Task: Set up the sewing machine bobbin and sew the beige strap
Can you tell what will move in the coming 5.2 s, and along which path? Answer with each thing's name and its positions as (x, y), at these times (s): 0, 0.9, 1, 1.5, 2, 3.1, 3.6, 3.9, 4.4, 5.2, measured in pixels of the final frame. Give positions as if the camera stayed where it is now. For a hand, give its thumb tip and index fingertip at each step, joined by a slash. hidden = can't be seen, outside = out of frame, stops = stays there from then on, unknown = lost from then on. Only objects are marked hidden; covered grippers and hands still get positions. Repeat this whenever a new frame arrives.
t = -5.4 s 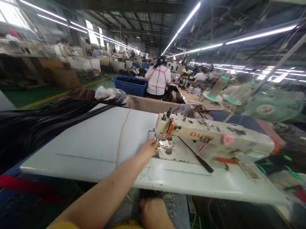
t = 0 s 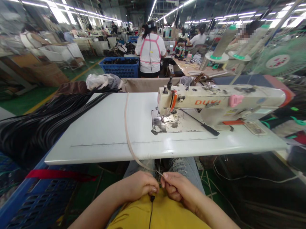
pink thread snips: (163, 176) (162, 173) (161, 173) (152, 155) (142, 136) (161, 135) (186, 133) (186, 131) (185, 131) (176, 125)
left hand: (153, 190)/(155, 195) (117, 173)/(115, 178) (106, 176)/(104, 181) (99, 167)/(102, 162) (134, 153)/(137, 142) (141, 153)/(138, 139) (147, 173)/(153, 170) (150, 139)/(149, 127) (150, 138)/(145, 126) (154, 140)/(145, 125)
right hand: (164, 172)/(165, 184) (165, 170)/(166, 181) (163, 170)/(165, 181) (151, 157)/(150, 158) (144, 136)/(146, 137) (159, 134)/(162, 135) (184, 132)/(185, 134) (186, 130)/(188, 128) (173, 127)/(173, 124) (176, 125)/(176, 127)

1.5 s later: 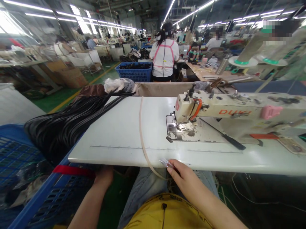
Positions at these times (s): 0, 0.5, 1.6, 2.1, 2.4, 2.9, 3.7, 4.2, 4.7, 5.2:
pink thread snips: (168, 165) (157, 143) (178, 144) (205, 144) (204, 142) (202, 142) (192, 134) (184, 131) (185, 130) (187, 130)
left hand: (112, 169)/(114, 164) (150, 160)/(152, 149) (156, 161)/(153, 146) (163, 184)/(169, 181) (165, 147)/(164, 134) (164, 145)/(160, 133) (168, 148)/(160, 131) (172, 151)/(163, 132) stops
right hand: (168, 167)/(166, 168) (159, 143)/(161, 144) (175, 143)/(177, 143) (202, 143)/(203, 144) (205, 141)/(207, 139) (191, 136)/(190, 132) (194, 134)/(193, 136) (186, 132)/(186, 133) (188, 131)/(188, 134) (189, 131)/(190, 134)

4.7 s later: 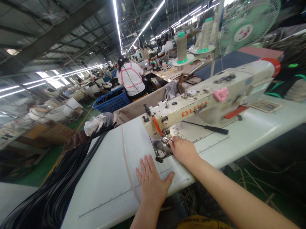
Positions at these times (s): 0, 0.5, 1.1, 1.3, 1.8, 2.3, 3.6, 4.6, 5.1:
pink thread snips: (170, 140) (172, 139) (174, 143) (180, 141) (176, 140) (185, 137) (188, 139) (187, 140) (194, 141)
left hand: (167, 170)/(149, 156) (167, 170)/(150, 156) (167, 169)/(150, 157) (166, 169)/(149, 156) (164, 168)/(149, 157) (164, 167)/(148, 157) (159, 171)/(145, 160) (169, 151)/(171, 153) (178, 174)/(184, 178)
right hand: (171, 141)/(174, 142) (172, 140)/(175, 141) (176, 143)/(178, 144) (180, 143)/(183, 142) (177, 141)/(181, 141) (185, 140)/(188, 142) (188, 143)/(188, 142) (192, 145)/(189, 144) (174, 159)/(175, 160)

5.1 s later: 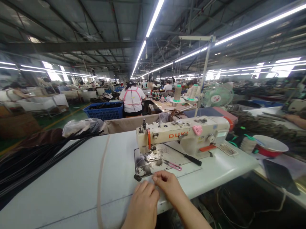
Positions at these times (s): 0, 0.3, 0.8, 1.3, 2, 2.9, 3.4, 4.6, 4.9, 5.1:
left hand: (153, 194)/(158, 199) (153, 190)/(154, 191) (153, 183)/(154, 184) (152, 182)/(153, 183) (139, 161)/(140, 163) (140, 159)/(142, 159) (142, 158)/(143, 157) stops
right hand: (153, 176)/(153, 179) (161, 179)/(161, 183) (162, 183)/(163, 190) (156, 177)/(153, 170) (149, 175)/(145, 168) stops

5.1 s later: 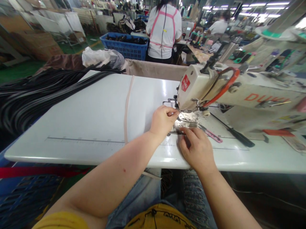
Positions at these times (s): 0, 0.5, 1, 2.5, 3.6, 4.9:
left hand: (177, 113)/(178, 113) (176, 113)/(178, 114) (177, 112)/(178, 113) (175, 115)/(177, 114) (188, 134)/(188, 130) (173, 115)/(170, 115)
right hand: (183, 136)/(180, 129) (183, 136)/(180, 128) (182, 136)/(179, 128) (185, 117)/(184, 119) (183, 133)/(177, 123) (177, 133)/(174, 124)

